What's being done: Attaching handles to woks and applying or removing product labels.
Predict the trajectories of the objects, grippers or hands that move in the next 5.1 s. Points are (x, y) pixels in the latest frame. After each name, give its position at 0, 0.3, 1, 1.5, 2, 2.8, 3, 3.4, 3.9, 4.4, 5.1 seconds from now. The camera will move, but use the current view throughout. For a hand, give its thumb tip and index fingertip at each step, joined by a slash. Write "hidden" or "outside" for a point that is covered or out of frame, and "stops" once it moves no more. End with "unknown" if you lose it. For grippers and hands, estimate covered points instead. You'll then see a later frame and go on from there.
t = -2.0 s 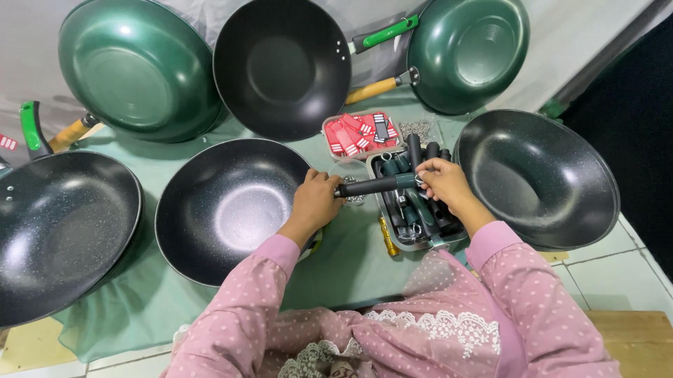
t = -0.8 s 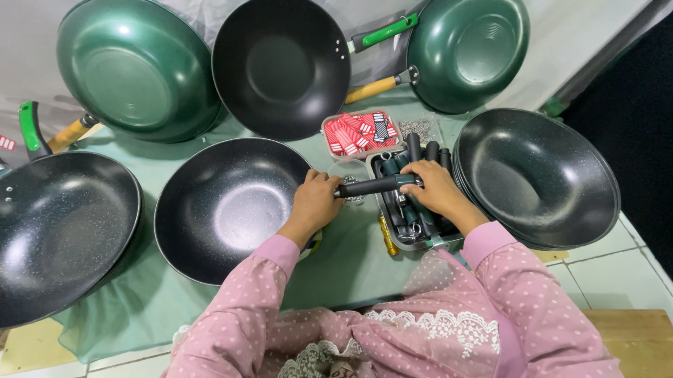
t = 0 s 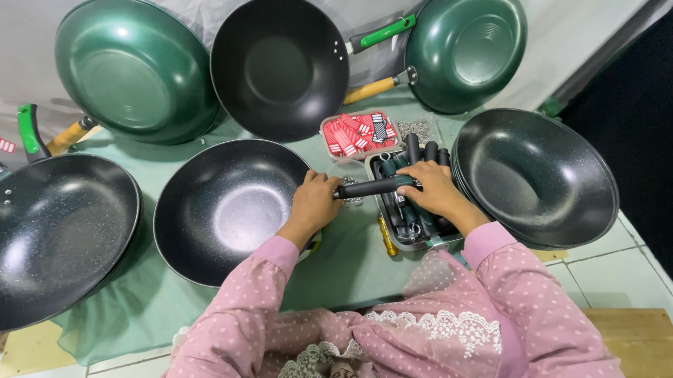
right hand: (399, 193)/(399, 174) (401, 194)/(401, 174) (400, 191)/(402, 177) (400, 192)/(402, 174) (402, 194)/(403, 174) (400, 189)/(402, 174) (401, 198)/(401, 170) (418, 187)/(418, 181) (418, 178)/(414, 174) (419, 177)/(416, 180) (419, 184)/(418, 174)

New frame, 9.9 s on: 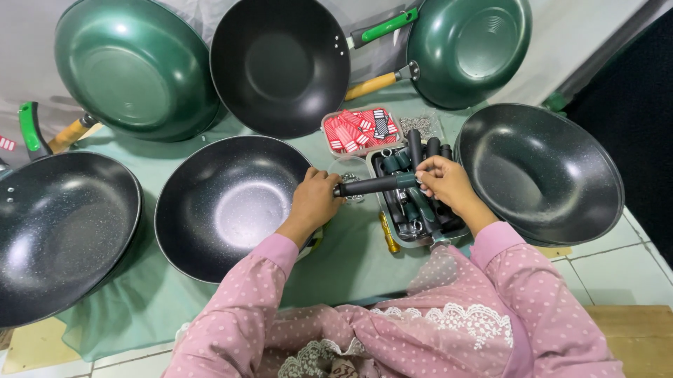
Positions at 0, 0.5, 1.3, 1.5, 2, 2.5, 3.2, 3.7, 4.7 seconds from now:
left hand: (339, 201)/(337, 184) (338, 200)/(337, 183) (338, 202)/(337, 185) (339, 203)/(336, 186) (349, 205)/(337, 189) (387, 146)/(386, 144) (403, 136)/(409, 129) (404, 143)/(408, 135) (378, 120)/(381, 113)
right hand: (420, 175)/(418, 170) (423, 182)/(420, 173) (419, 174)/(422, 190) (421, 176)/(422, 188) (424, 139)/(427, 149) (420, 129)/(419, 127) (422, 131)/(420, 134) (420, 131)/(422, 135) (388, 100)/(386, 99)

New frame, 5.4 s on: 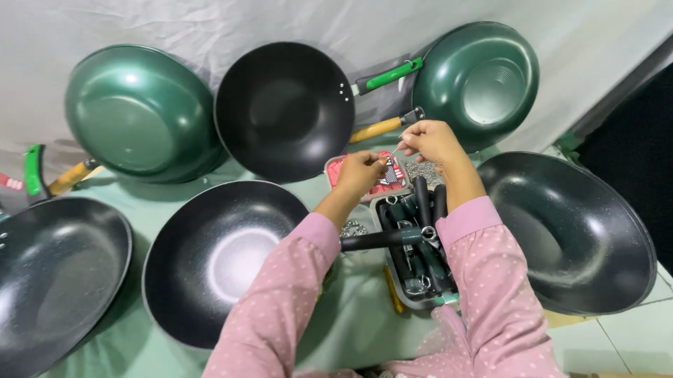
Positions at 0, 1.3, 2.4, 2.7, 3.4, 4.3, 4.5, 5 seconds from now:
small silver tag chain: (393, 152) (403, 161) (386, 153) (372, 161) (366, 164) hidden hidden (370, 157)
red and white product tag: hidden hidden hidden hidden hidden (371, 146) (370, 139) (350, 161)
left hand: (382, 163)/(383, 161) (400, 163)/(402, 158) (380, 156)/(382, 153) (361, 162)/(362, 159) (355, 173)/(357, 166) (366, 158)/(365, 142) (374, 150)/(369, 132) (342, 168)/(340, 154)
right hand: (406, 138)/(404, 137) (412, 161)/(403, 168) (387, 138)/(385, 136) (379, 161)/(372, 159) (371, 173)/(369, 172) (374, 148)/(373, 143) (383, 132)/(379, 125) (375, 157)/(372, 149)

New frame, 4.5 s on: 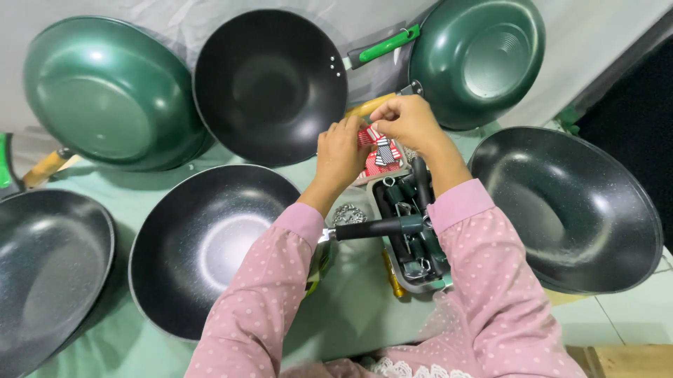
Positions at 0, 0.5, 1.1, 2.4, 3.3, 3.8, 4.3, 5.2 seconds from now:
small silver tag chain: hidden (365, 160) (356, 176) (313, 212) (314, 223) (316, 216) (314, 208) (313, 209)
red and white product tag: (365, 136) (343, 165) (338, 179) (307, 244) (305, 245) (319, 255) (311, 249) (301, 245)
left hand: (370, 149)/(364, 130) (334, 173)/(331, 156) (328, 177)/(321, 166) (304, 226)/(306, 219) (299, 220)/(302, 221) (312, 236)/(318, 234) (307, 232)/(308, 228) (299, 230)/(297, 224)
right hand: (379, 128)/(376, 119) (371, 160)/(368, 151) (361, 184)/(359, 173) (314, 219)/(308, 201) (321, 223)/(317, 217) (316, 200)/(316, 196) (322, 194)/(325, 178) (327, 195)/(319, 189)

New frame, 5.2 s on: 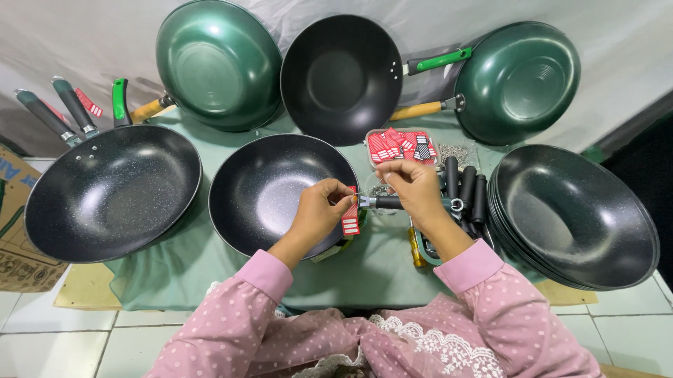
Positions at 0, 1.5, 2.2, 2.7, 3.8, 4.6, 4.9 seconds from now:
small silver tag chain: (368, 184) (364, 187) (364, 193) (360, 195) (359, 199) (358, 194) (359, 193)
red and white product tag: (350, 214) (350, 203) (348, 212) (349, 216) (352, 220) (359, 219) (364, 211)
left hand: (351, 201)/(350, 195) (347, 195)/(356, 182) (353, 197)/(355, 193) (357, 200)/(358, 196) (360, 204)/(360, 198) (355, 195)/(355, 192) (355, 191)/(354, 192)
right hand: (383, 174)/(378, 167) (373, 188)/(370, 185) (373, 185)/(372, 183) (367, 196)/(367, 192) (366, 200)/(369, 197) (364, 195)/(362, 193) (365, 192)/(361, 189)

